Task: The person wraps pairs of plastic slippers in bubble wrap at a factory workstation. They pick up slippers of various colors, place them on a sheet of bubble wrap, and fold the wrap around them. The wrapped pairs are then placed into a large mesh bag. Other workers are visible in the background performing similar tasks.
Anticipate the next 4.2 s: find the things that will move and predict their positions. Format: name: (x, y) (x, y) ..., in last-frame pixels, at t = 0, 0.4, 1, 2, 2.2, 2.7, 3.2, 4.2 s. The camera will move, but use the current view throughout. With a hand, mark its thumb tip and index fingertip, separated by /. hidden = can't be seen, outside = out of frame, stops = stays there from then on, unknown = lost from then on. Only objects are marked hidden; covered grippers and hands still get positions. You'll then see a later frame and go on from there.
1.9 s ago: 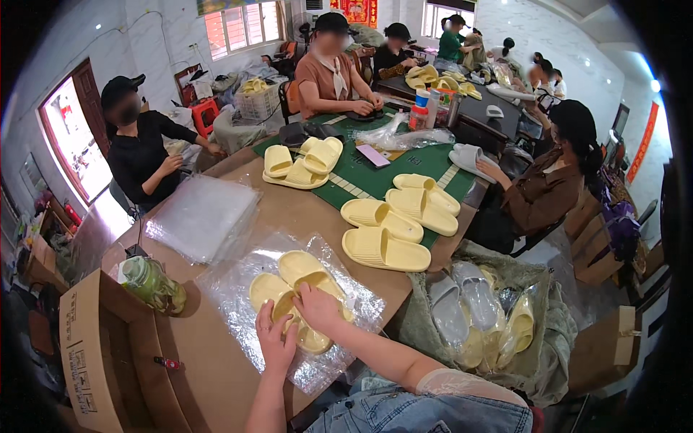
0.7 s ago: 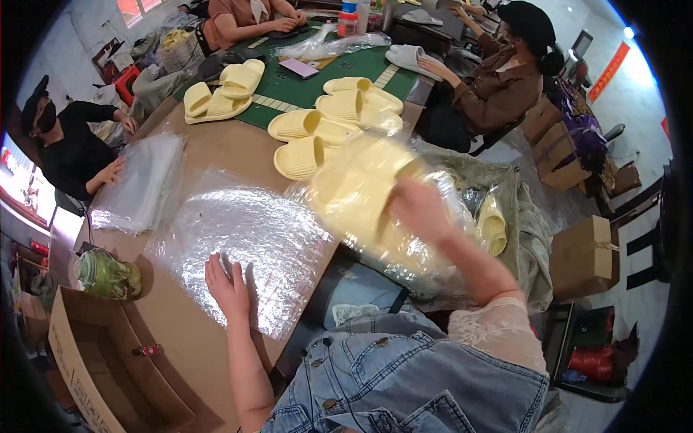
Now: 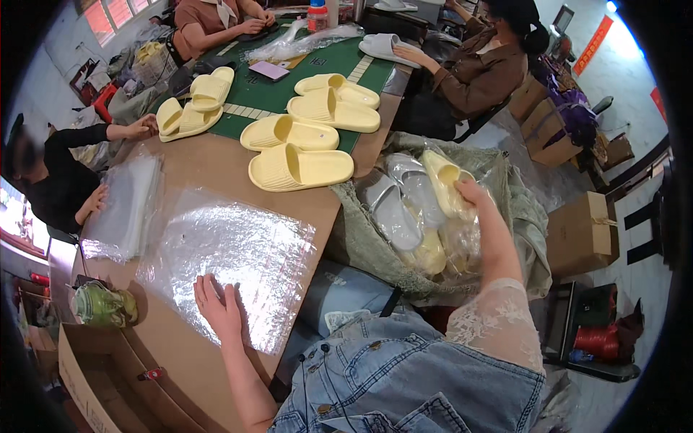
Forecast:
pair of yellow slippers in clear wrap: (449, 186) (437, 174) (452, 165) stops
pair of gray slippers in clear wrap: (403, 201) (403, 201) (417, 188) stops
pair of yellow slippers: (296, 152) (296, 152) (296, 152) (287, 153) (273, 166) (257, 246) stops
right hand: (455, 182)/(458, 187) (448, 160)/(454, 161) (442, 176)/(443, 172) (291, 151)/(294, 143) (286, 169)/(288, 161) (259, 249)/(259, 238) stops

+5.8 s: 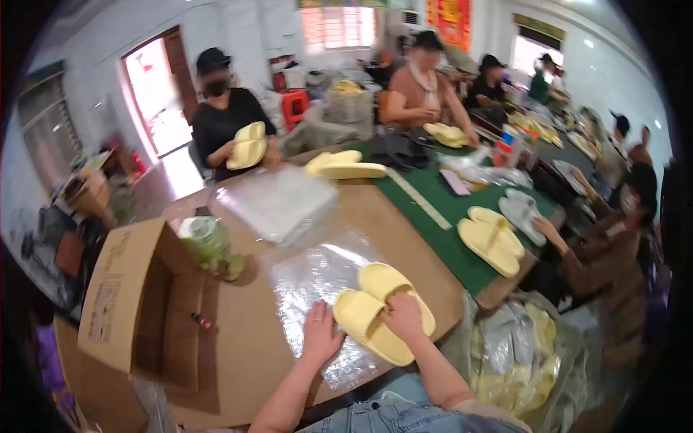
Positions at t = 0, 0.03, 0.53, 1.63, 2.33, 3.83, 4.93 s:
pair of yellow slippers: (382, 313) (385, 312) (382, 313) (383, 311) (404, 310) (431, 358) (423, 371)
clear plastic bag: (327, 303) (327, 303) (327, 303) (327, 303) (327, 303) (341, 306) (349, 307)
left hand: (344, 331)/(330, 307) (346, 330)/(331, 306) (346, 331)/(331, 306) (339, 331)/(327, 307) (362, 365)/(346, 332) (366, 356)/(364, 336) (361, 338)/(359, 334)
right hand: (381, 313)/(389, 308) (383, 313)/(390, 308) (383, 312)/(390, 308) (375, 311)/(382, 305) (412, 315)/(415, 307) (441, 363)/(438, 351) (435, 375)/(435, 366)

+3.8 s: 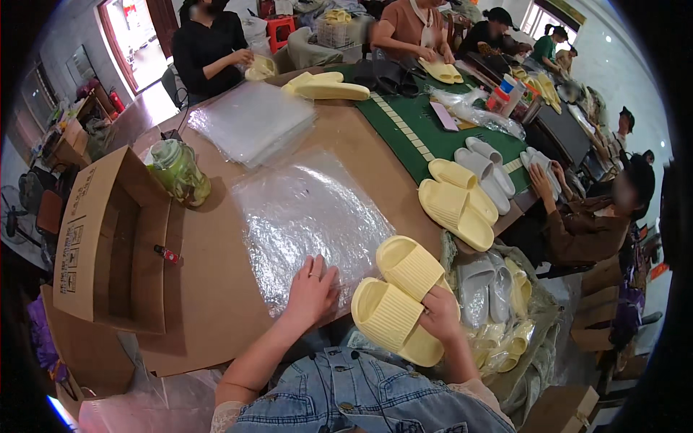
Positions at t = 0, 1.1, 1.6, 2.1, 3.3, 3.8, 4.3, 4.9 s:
pair of yellow slippers: (403, 300) (394, 313) (382, 273) (341, 228) (338, 237) (330, 238) (330, 236) (443, 276)
clear plastic bag: (311, 233) (319, 234) (315, 230) (313, 235) (324, 236) (322, 243) (323, 239) (443, 281)
left hand: (335, 291)/(333, 268) (329, 270)/(328, 265) (370, 287)/(368, 281) (400, 294)/(399, 285) (338, 262)/(332, 228) (313, 262)/(310, 246) (300, 253)/(297, 236) (285, 243)/(273, 224)
right hand: (413, 308)/(411, 293) (406, 320)/(406, 310) (388, 276)/(394, 271) (335, 232)/(349, 220) (417, 292)/(405, 288) (332, 243)/(353, 232) (328, 230)/(339, 228) (449, 280)/(459, 276)

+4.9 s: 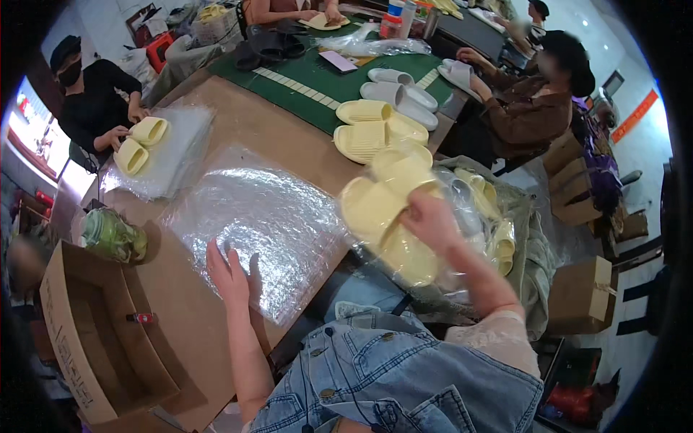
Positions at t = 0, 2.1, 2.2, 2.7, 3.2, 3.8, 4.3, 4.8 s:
pair of yellow slippers: (395, 214) (481, 194) stops
clear plastic bag: (397, 220) (482, 199) stops
pair of yellow slippers: (379, 129) (373, 164) (377, 170) (375, 195) (338, 239) (334, 279) (310, 256) (266, 225)
left hand: (231, 253)/(213, 240) (297, 276)/(276, 242) (293, 275)/(270, 242) (286, 264)/(269, 242) (269, 249)/(265, 239) (257, 246)/(254, 232) (302, 259)/(301, 239) (325, 283)/(327, 259)
right hand: (403, 216)/(411, 209) (375, 158)/(384, 153) (379, 164)/(390, 163) (382, 189)/(383, 182) (346, 239)/(341, 221) (339, 280)/(342, 266) (312, 260)/(318, 248) (258, 221)/(267, 213)

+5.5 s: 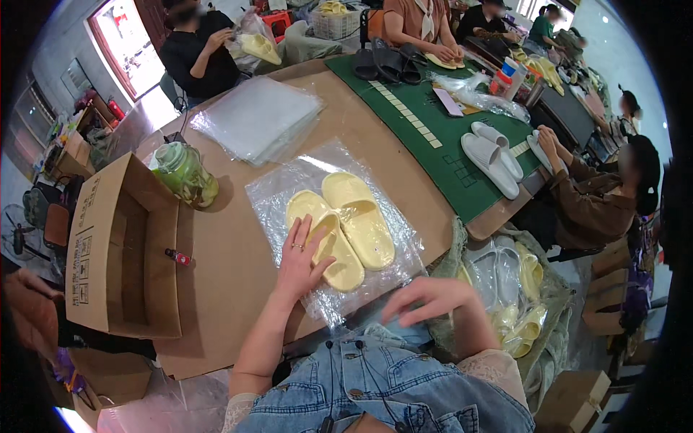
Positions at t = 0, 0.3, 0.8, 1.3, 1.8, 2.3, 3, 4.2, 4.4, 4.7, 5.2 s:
smartphone: (447, 103) (447, 103) (447, 103) (447, 103) (447, 103) (447, 103) (449, 104) (431, 139) (423, 142) (417, 139) (416, 141)
right hand: (401, 320)/(388, 311) (413, 167)/(415, 165) (402, 150)/(403, 152) (387, 156)/(388, 155) (274, 277)/(268, 267) (373, 221)/(376, 217) (443, 120)/(466, 114) (452, 146)/(443, 120) (454, 142)/(455, 128) (437, 144)/(435, 131) (406, 147)/(402, 137)

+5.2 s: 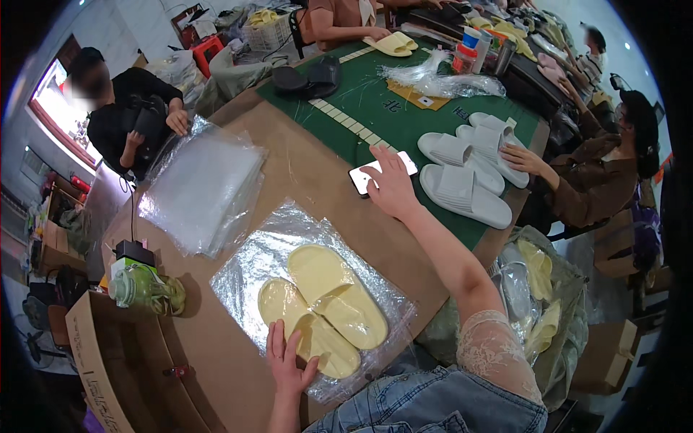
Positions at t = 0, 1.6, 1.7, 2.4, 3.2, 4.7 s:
right hand: (371, 182)/(364, 170) (373, 163)/(374, 146) (372, 164)/(374, 147) (403, 168)/(401, 154) (396, 186)/(392, 174) (406, 168)/(380, 157)

